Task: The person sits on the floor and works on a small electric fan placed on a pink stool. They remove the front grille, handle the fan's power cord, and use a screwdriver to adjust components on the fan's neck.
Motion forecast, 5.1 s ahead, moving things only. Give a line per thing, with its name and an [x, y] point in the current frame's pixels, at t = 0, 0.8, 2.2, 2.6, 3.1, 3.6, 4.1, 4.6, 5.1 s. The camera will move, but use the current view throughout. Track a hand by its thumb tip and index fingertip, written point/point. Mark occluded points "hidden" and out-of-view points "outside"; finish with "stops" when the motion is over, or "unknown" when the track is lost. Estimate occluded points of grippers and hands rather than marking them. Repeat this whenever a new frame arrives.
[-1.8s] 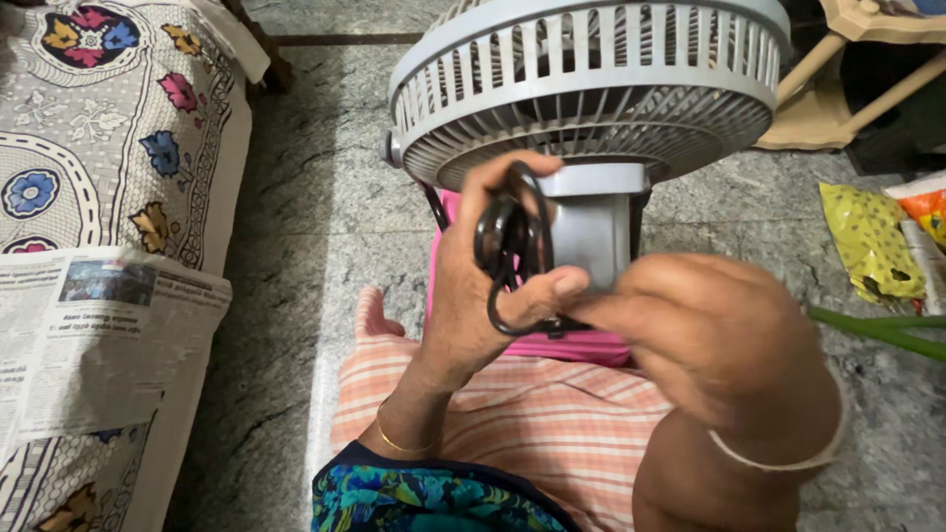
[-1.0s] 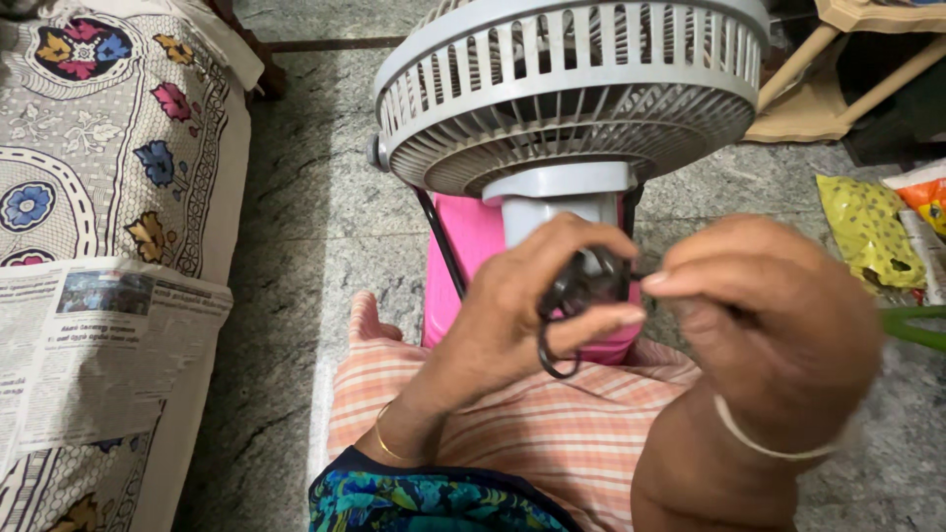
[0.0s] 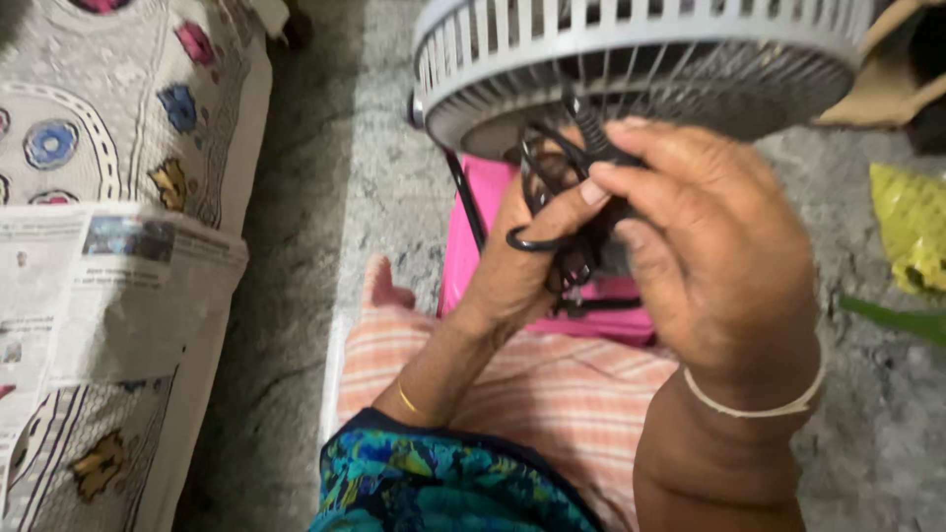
black power cord with plug: [569, 185] [547, 192] [542, 172] [525, 164] [563, 162] [558, 160] [598, 214] [540, 205] [512, 199]
small crumpled paper wad: hidden hidden [676, 197] [711, 181] [780, 176] [648, 179] [686, 170] [652, 192] [565, 211]
left hand: [605, 175]/[618, 147] [608, 166]/[623, 169] [593, 164]/[582, 143] [569, 165]/[557, 122] [604, 156]/[609, 112] [600, 158]/[596, 115] [641, 217]/[640, 188] [581, 183]/[575, 165] [505, 173]/[526, 135]
right hand: [624, 224]/[624, 183] [618, 231]/[620, 220] [687, 216]/[682, 186] [717, 186]/[715, 182] [747, 198]/[778, 197] [633, 209]/[634, 181] [675, 201]/[693, 169] [660, 204]/[680, 157] [587, 257]/[580, 228]

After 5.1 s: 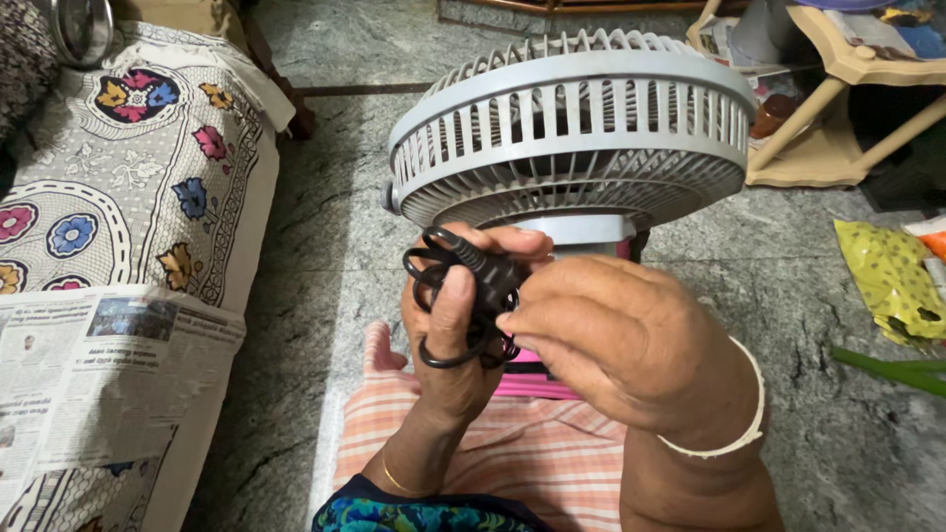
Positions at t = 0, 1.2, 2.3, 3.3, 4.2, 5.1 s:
black power cord with plug: [467, 293] [468, 258] [534, 294] [539, 302] [503, 334] [707, 260]
small crumpled paper wad: [510, 303] [519, 335] hidden hidden hidden hidden
left hand: [458, 273]/[480, 237] [467, 249]/[459, 179] [555, 278]/[550, 225] [562, 288]/[512, 228] [479, 326]/[498, 227] [555, 284]/[590, 259]
right hand: [533, 342]/[521, 320] [522, 367]/[501, 353] [571, 311]/[533, 279] [531, 316]/[546, 266] [510, 425]/[542, 363] [670, 266]/[681, 258]

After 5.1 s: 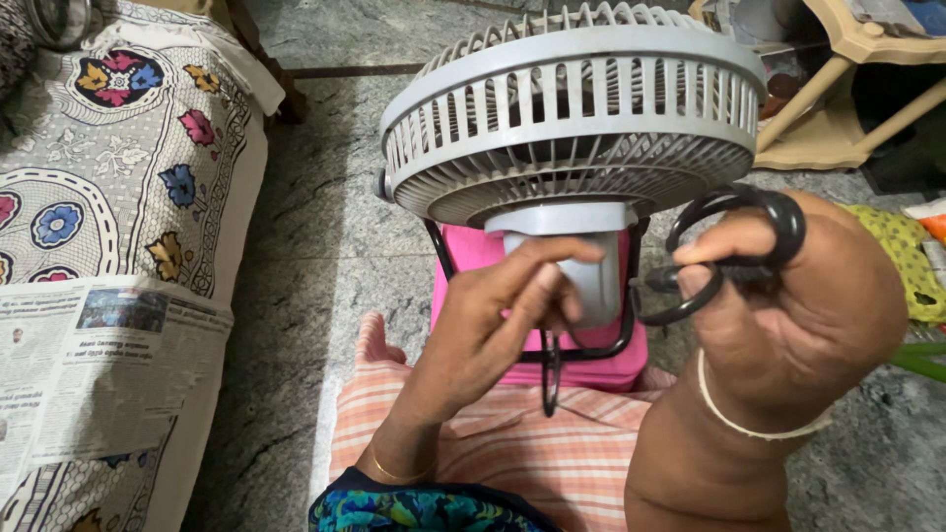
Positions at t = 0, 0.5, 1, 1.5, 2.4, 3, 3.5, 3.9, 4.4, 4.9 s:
black power cord with plug: [717, 248] [507, 302] [547, 300] [555, 298] [567, 282] [559, 319] [555, 281] [511, 246] [529, 253] [516, 254]
small crumpled paper wad: hidden hidden hidden hidden hidden hidden [624, 273] [603, 238] [552, 239] [565, 211]
left hand: [556, 273]/[592, 247] [430, 277]/[455, 269] [493, 383]/[481, 316] [600, 359]/[576, 216] [571, 296]/[529, 260] [578, 364]/[586, 221] [571, 323]/[580, 243] [553, 269]/[549, 229] [574, 277]/[571, 223] [564, 273]/[558, 248]
right hand: [678, 254]/[689, 246] [509, 330]/[534, 296] [528, 306]/[546, 262] [564, 324]/[567, 280] [524, 307]/[559, 243] [548, 356]/[568, 305] [562, 319]/[577, 226] [592, 241]/[607, 207] [520, 263]/[536, 247] [561, 250]/[572, 222]

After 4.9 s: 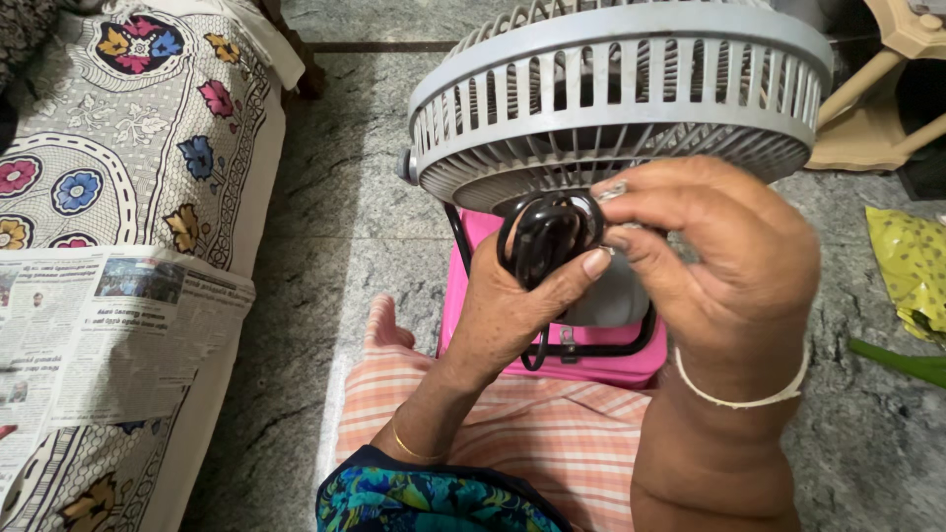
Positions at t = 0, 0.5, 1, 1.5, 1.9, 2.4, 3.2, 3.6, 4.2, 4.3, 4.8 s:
black power cord with plug: [547, 241] [553, 247] [581, 244] [552, 256] [538, 269] [517, 276] [541, 290] [548, 289] [525, 268] [537, 265] [541, 244]
small crumpled paper wad: [612, 197] [641, 216] [538, 298] [655, 274] [623, 284] [605, 291] [629, 312] [628, 297] hidden hidden hidden
left hand: [597, 264]/[591, 237] [601, 272]/[592, 223] [611, 302]/[618, 232] [598, 277]/[594, 214] [593, 299]/[579, 236] [578, 293]/[569, 260] [591, 314]/[587, 285] [609, 314]/[584, 266] [578, 281]/[557, 235] [593, 287]/[575, 231] [589, 268]/[567, 199]
right hand: [605, 238]/[618, 209] [624, 238]/[650, 202] [539, 327]/[533, 304] [632, 265]/[660, 244] [616, 288]/[620, 261] [603, 284]/[653, 254] [609, 328]/[632, 296] [634, 302]/[655, 270] [569, 295]/[590, 273] [605, 269]/[618, 257] [565, 308]/[559, 288]

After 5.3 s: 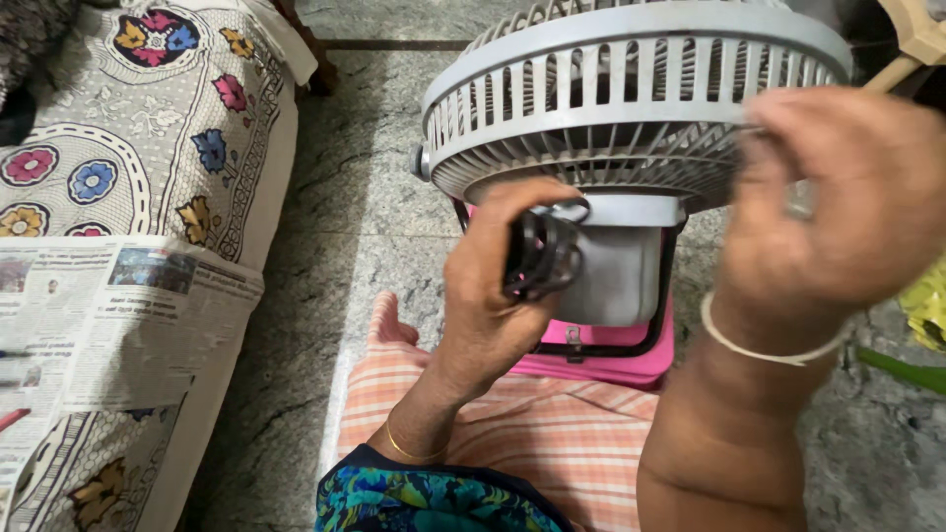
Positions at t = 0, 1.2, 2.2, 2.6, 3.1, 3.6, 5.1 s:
black power cord with plug: [540, 251] [601, 253] [612, 250] [612, 251] [612, 253] [619, 259] [609, 260]
small crumpled paper wad: hidden hidden [835, 95] [770, 72] [829, 110] [798, 63] [684, 105]
left hand: [575, 251]/[561, 200] [562, 284]/[613, 199] [576, 264]/[620, 190] [576, 269]/[620, 192] [576, 270]/[620, 196] [579, 272]/[624, 195] [581, 279]/[615, 206]
right hand: [726, 115]/[743, 113] [734, 87]/[731, 84] [837, 108]/[862, 82] [803, 102]/[792, 92] [843, 110]/[847, 100] [830, 99]/[833, 77] [700, 125]/[713, 111]

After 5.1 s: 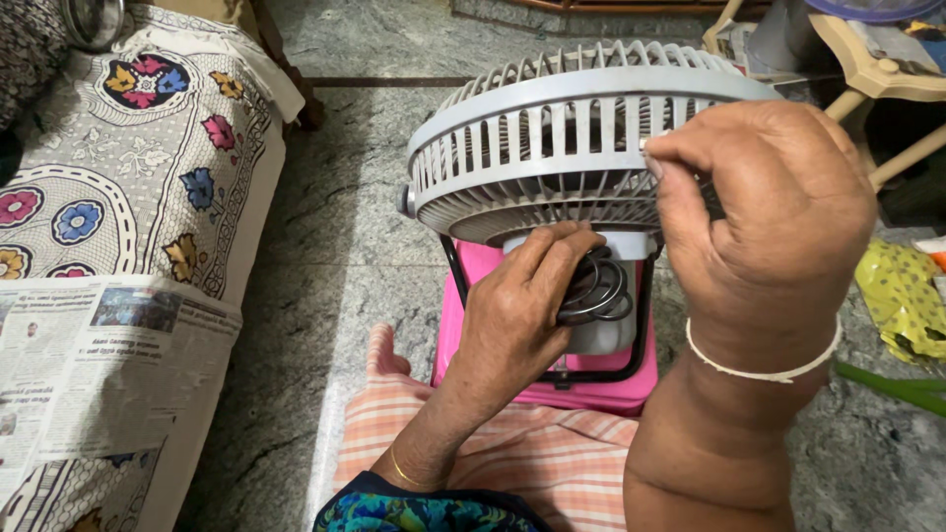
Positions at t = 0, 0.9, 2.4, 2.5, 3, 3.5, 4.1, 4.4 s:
small crumpled paper wad: [646, 148] [779, 141] [773, 110] [767, 106] [793, 135] [802, 137] [794, 105] [733, 98]
left hand: [565, 305]/[592, 237] [564, 294]/[590, 232] [574, 289]/[598, 228] [574, 289]/[598, 230] [564, 294]/[595, 228] [572, 291]/[598, 229] [574, 299]/[607, 233] [578, 301]/[603, 233]
right hand: [662, 165]/[671, 154] [780, 152]/[791, 144] [779, 135]/[814, 115] [773, 136]/[791, 118] [791, 140]/[817, 130] [799, 143]/[835, 137] [795, 129]/[828, 126] [766, 109]/[782, 125]

